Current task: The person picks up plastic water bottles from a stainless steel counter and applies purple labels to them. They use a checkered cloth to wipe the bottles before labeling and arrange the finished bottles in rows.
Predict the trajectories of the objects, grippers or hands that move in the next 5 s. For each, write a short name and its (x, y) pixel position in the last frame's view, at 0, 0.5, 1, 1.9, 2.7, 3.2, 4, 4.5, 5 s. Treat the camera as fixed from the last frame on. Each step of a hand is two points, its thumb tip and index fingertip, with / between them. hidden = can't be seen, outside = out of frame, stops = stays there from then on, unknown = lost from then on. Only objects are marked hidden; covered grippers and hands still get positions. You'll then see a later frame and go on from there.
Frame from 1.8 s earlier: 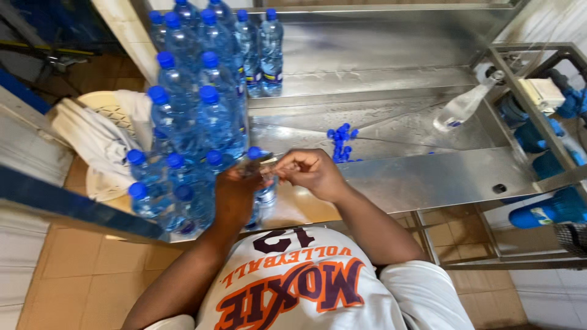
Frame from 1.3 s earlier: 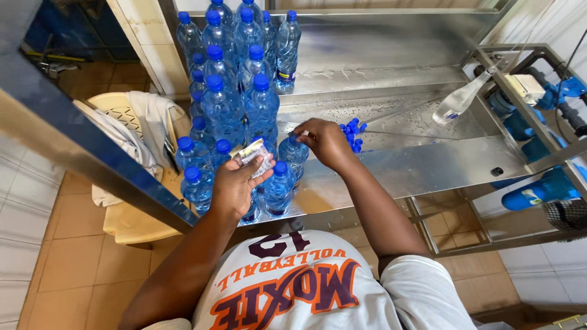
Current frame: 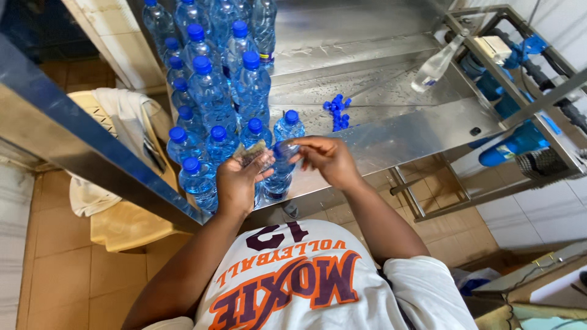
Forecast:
bunch of clear plastic cap seals: (255, 155) (236, 150) (249, 157) (239, 154) (213, 152) (197, 134) (220, 123) (254, 137) (236, 181)
left hand: (267, 159)/(263, 152) (239, 151)/(238, 146) (261, 160)/(259, 153) (251, 158)/(249, 153) (223, 153)/(219, 146) (188, 149)/(206, 123) (237, 119)/(225, 116) (278, 139)/(268, 139) (243, 184)/(245, 179)
right hand: (303, 155)/(292, 144) (279, 144)/(281, 136) (259, 162)/(261, 153) (273, 163)/(262, 155) (253, 153)/(250, 125) (403, 20)/outside outside (277, 134)/(280, 124) (256, 198)/(251, 195)

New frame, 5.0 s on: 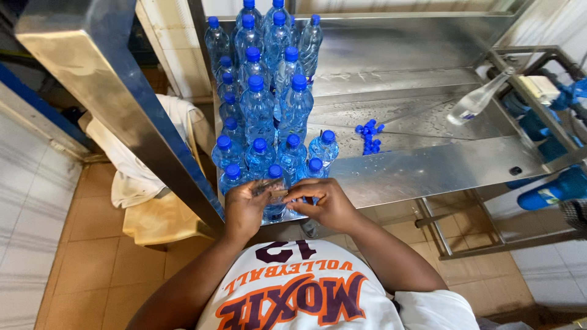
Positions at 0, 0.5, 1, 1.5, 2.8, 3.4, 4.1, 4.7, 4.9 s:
bunch of clear plastic cap seals: (269, 189) (260, 191) (247, 185) (252, 189) (236, 187) (232, 193) (229, 190) (222, 198) (221, 199)
left hand: (275, 193)/(278, 188) (269, 192)/(269, 187) (257, 187)/(256, 181) (263, 192)/(258, 184) (249, 190)/(244, 185) (244, 194)/(238, 189) (240, 192)/(233, 187) (236, 200)/(230, 195) (230, 200)/(227, 197)
right hand: (287, 207)/(283, 204) (292, 177)/(290, 170) (291, 190)/(270, 174) (268, 187)/(269, 179) (258, 160)/(251, 139) (271, 152)/(260, 144) (244, 182)/(243, 180) (238, 169)/(231, 164) (235, 165)/(227, 160)

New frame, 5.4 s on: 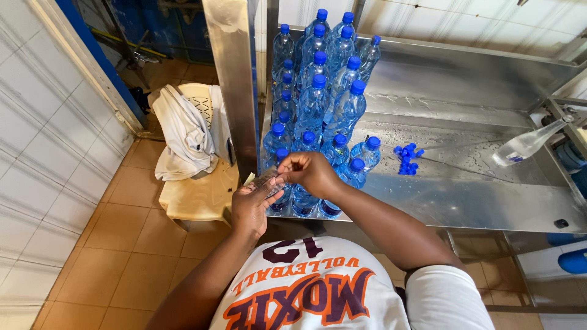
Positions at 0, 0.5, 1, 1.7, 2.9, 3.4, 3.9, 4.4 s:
bunch of clear plastic cap seals: (264, 182) (264, 183) (264, 181) (280, 173) (286, 96) (278, 87) (322, 82) (339, 85)
left hand: (277, 183)/(274, 180) (278, 184)/(272, 180) (277, 185)/(275, 180) (292, 176)/(290, 171) (302, 88)/(294, 87) (287, 76)/(282, 77) (335, 82)/(329, 76) (348, 85)/(345, 81)
right hand: (277, 184)/(277, 177) (289, 191)/(275, 184) (272, 130)/(269, 125) (287, 120)/(281, 104) (331, 85)/(324, 80) (340, 98)/(320, 91) (336, 82)/(337, 78) (364, 91)/(357, 87)

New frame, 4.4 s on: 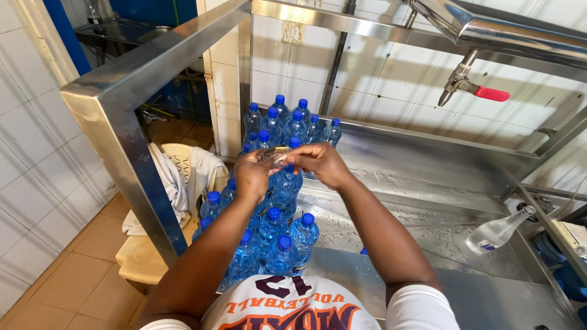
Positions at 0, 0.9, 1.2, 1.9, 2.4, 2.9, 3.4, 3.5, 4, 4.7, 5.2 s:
bunch of clear plastic cap seals: (273, 156) (258, 148) (269, 143) (246, 135) (243, 138) (247, 136) (269, 130) (271, 130) (277, 130) (264, 132) (269, 131)
clear plastic cap seal: hidden hidden hidden (279, 128) (264, 132) hidden hidden hidden hidden hidden hidden
clear plastic cap seal: hidden hidden hidden hidden hidden hidden (282, 129) (285, 129) (298, 122) (294, 137) (296, 138)
left hand: (282, 157)/(280, 153) (265, 141)/(262, 141) (282, 140)/(276, 139) (260, 134)/(256, 131) (251, 130)/(246, 130) (255, 130)/(252, 129) (279, 127)/(272, 123) (279, 128)/(273, 123) (286, 130)/(280, 124) (274, 130)/(266, 124) (278, 129)/(271, 124)
right hand: (291, 164)/(285, 160) (295, 165)/(292, 148) (280, 141)/(281, 136) (285, 130)/(277, 121) (252, 135)/(250, 127) (272, 125)/(261, 111) (284, 125)/(287, 120) (291, 124)/(291, 119) (301, 119)/(301, 115) (295, 140)/(293, 142) (290, 150)/(287, 123)

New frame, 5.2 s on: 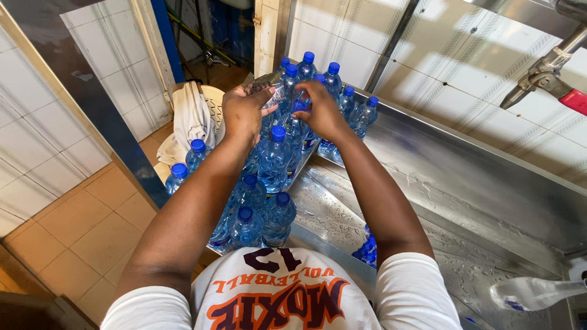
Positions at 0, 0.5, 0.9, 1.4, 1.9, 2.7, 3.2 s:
bunch of clear plastic cap seals: (267, 90) (267, 89) (264, 89) (279, 95) (284, 97) (240, 102) (213, 150)
left hand: (277, 90)/(271, 82) (278, 89)/(273, 80) (274, 89)/(270, 80) (297, 97)/(290, 88) (292, 100)/(290, 95) (251, 104)/(249, 98) (229, 159)/(231, 148)
right hand: (289, 118)/(292, 85) (289, 117)/(291, 94) (290, 119)/(289, 101) (296, 101)/(301, 89) (300, 107)/(302, 104) (306, 63)/(303, 62) (225, 162)/(245, 136)

